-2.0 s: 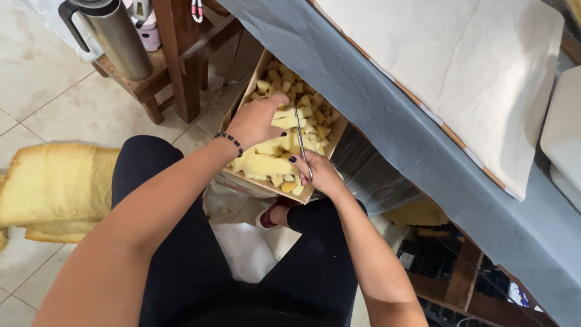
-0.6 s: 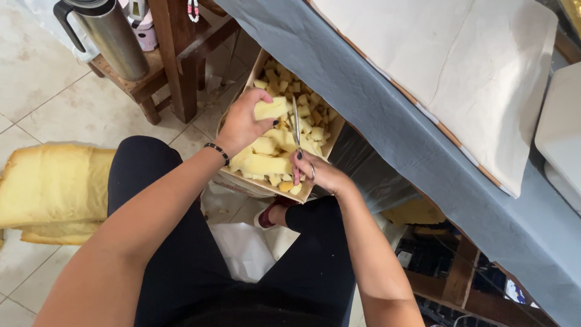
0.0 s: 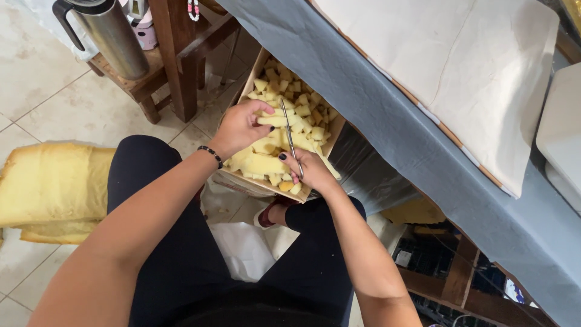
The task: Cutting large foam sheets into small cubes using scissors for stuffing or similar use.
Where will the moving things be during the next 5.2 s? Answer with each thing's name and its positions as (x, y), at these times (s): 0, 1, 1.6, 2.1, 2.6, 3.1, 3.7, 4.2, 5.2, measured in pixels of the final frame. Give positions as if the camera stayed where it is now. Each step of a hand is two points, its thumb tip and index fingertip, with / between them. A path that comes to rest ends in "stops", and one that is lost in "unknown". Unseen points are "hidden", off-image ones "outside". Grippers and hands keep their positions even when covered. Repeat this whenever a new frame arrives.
metal scissors: (290, 140) (286, 143) (287, 142) (287, 140) (327, 149) (339, 204) (353, 199) (303, 216) (283, 167)
small yellow foam strip: hidden hidden hidden hidden (240, 160) (240, 160) (240, 160) (273, 139) (256, 143)
left hand: (268, 128)/(272, 109) (270, 125)/(274, 113) (277, 123)/(274, 106) (276, 118)/(278, 110) (287, 106)/(285, 102) (280, 94)/(290, 87) (257, 132)/(261, 119) (263, 143)/(257, 133) (250, 153)/(248, 142)
right hand: (281, 155)/(286, 168) (276, 158)/(280, 167) (283, 159)/(283, 178) (279, 155)/(286, 171) (348, 154)/(319, 175) (345, 218)/(320, 223) (336, 197)/(334, 198) (290, 221)/(290, 213) (281, 178)/(277, 194)

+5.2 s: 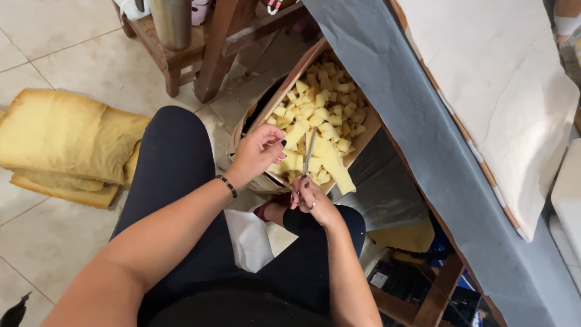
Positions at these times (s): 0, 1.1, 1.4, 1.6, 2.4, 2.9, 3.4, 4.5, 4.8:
metal scissors: (306, 166) (302, 165) (301, 169) (301, 170) (299, 171) (290, 165) (326, 188) (288, 195) (332, 204)
rectangular yellow foam piece: hidden hidden hidden hidden hidden hidden hidden (271, 128) (276, 149)
left hand: (282, 145)/(282, 135) (284, 149)/(290, 133) (276, 145)/(286, 134) (276, 144)/(286, 135) (274, 137)/(279, 127) (278, 139)/(283, 131) (290, 121)/(287, 125) (264, 142)/(263, 126) (266, 155)/(265, 142)
right hand: (303, 176)/(293, 190) (288, 183)/(290, 190) (290, 187)/(290, 194) (290, 188)/(290, 190) (291, 182)/(287, 198) (281, 180)/(281, 189) (330, 198)/(308, 207) (278, 212)/(276, 211) (314, 213)/(313, 207)

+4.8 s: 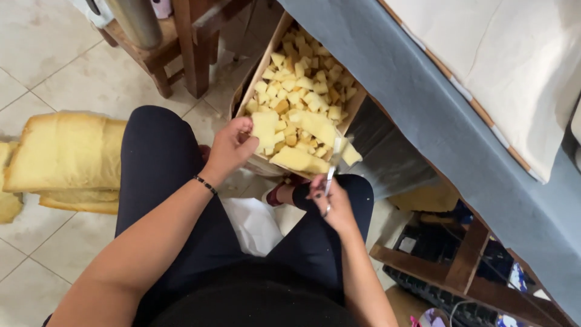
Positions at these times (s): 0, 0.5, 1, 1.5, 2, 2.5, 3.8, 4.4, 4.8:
metal scissors: (330, 176) (291, 172) (289, 165) (290, 158) (295, 172) (327, 168) (289, 153) (284, 153) (278, 156)
rectangular yellow foam piece: (264, 131) (284, 139) (282, 139) (284, 141) (275, 161) (274, 124) (274, 125) (260, 120) (245, 110)
left hand: (254, 138)/(251, 125) (278, 149)/(276, 129) (276, 146)/(272, 114) (276, 147)/(273, 116) (275, 146)/(279, 134) (268, 128)/(262, 117) (265, 132)/(269, 117) (254, 130)/(255, 109) (240, 119)/(237, 103)
right hand: (313, 189)/(312, 183) (276, 190)/(281, 185) (273, 190)/(282, 193) (276, 180)/(292, 181) (292, 197)/(309, 190) (306, 180)/(308, 174) (277, 170)/(280, 178) (276, 169)/(284, 180) (280, 163)/(281, 182)

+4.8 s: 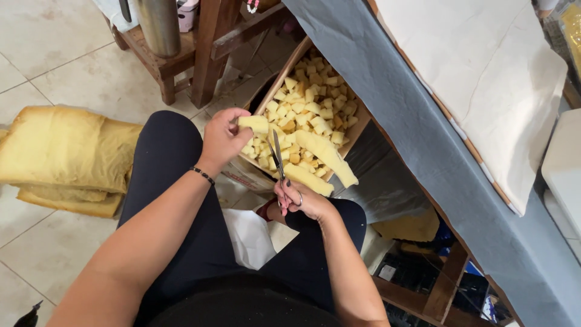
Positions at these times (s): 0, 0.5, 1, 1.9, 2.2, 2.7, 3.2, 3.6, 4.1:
metal scissors: (281, 170) (292, 177) (301, 166) (293, 171) (293, 166) (294, 168) (285, 163) (285, 159) (319, 169)
rectangular yellow foam piece: (254, 124) (279, 138) (288, 139) (283, 146) (281, 138) (281, 135) (280, 137) (275, 137) hidden
left hand: (249, 132)/(248, 116) (273, 146)/(278, 127) (288, 148)/(293, 129) (282, 140)/(284, 137) (285, 144)/(286, 128) (282, 138)/(278, 125) (282, 143)/(279, 133) (278, 140)/(275, 131) (278, 146)/(281, 135)
right hand: (282, 177)/(280, 196) (285, 197)/(282, 200) (289, 181)/(293, 191) (280, 190)/(289, 192) (280, 180)/(287, 189) (287, 181)/(286, 192) (276, 182)/(278, 188) (279, 173)/(284, 190) (316, 185)/(310, 197)

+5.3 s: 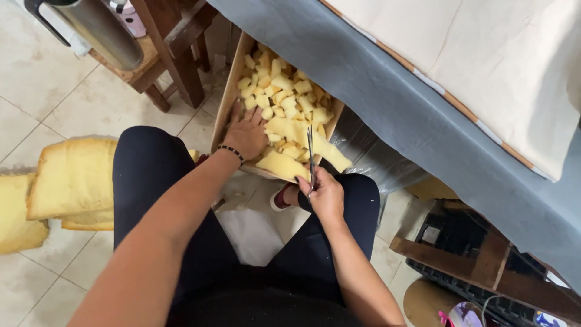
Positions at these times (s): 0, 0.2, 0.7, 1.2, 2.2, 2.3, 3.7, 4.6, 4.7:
metal scissors: (311, 161) (316, 163) (329, 167) (319, 159) (289, 190) (289, 191) (281, 185) (274, 181) (273, 186)
wide yellow foam strip: (283, 166) (285, 171) (301, 181) (275, 170) (207, 175) (206, 179) (208, 193) (185, 198) (185, 198)
left hand: (266, 133)/(266, 117) (267, 134)/(263, 119) (262, 123)/(255, 120) (283, 180)/(285, 164) (265, 160)/(268, 148) (262, 156)/(265, 142) (254, 147)/(251, 138) (267, 159)/(267, 154) (267, 158)/(265, 151)
right hand: (298, 179)/(307, 168) (300, 180)/(309, 172) (306, 183)/(316, 176) (292, 173)/(296, 173) (274, 216)/(291, 217) (274, 219)/(292, 220) (266, 214)/(284, 216) (263, 208)/(273, 207) (266, 214)/(275, 213)

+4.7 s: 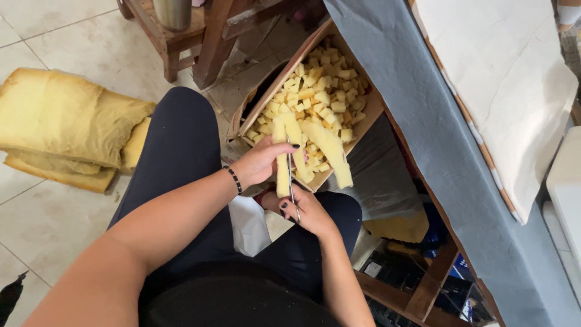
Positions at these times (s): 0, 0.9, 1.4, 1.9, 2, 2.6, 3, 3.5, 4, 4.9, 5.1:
metal scissors: (290, 177) (303, 163) (304, 174) (308, 177) (309, 183) (294, 177) (294, 171) (292, 171) (299, 172) (292, 170) (290, 166)
wide yellow foam strip: (286, 151) (275, 130) (252, 133) (264, 132) (265, 131) (255, 132) (259, 136) (260, 138) (256, 136) (263, 150) (262, 150)
left hand: (303, 149)/(300, 143) (288, 129)/(280, 114) (269, 122)/(266, 114) (269, 137)/(268, 123) (275, 136)/(272, 123) (274, 128)/(269, 131) (274, 143)/(270, 135) (279, 144)/(277, 136) (272, 135)/(271, 127) (285, 150)/(285, 148) (282, 146)/(282, 146)
right hand: (279, 200)/(282, 202) (288, 181)/(293, 186) (291, 192)/(301, 198) (297, 199)/(298, 203) (298, 204)/(299, 205) (283, 195)/(283, 197) (282, 188)/(285, 193) (282, 189)/(280, 191) (288, 189)/(287, 193) (282, 189)/(282, 190) (279, 188)/(284, 192)

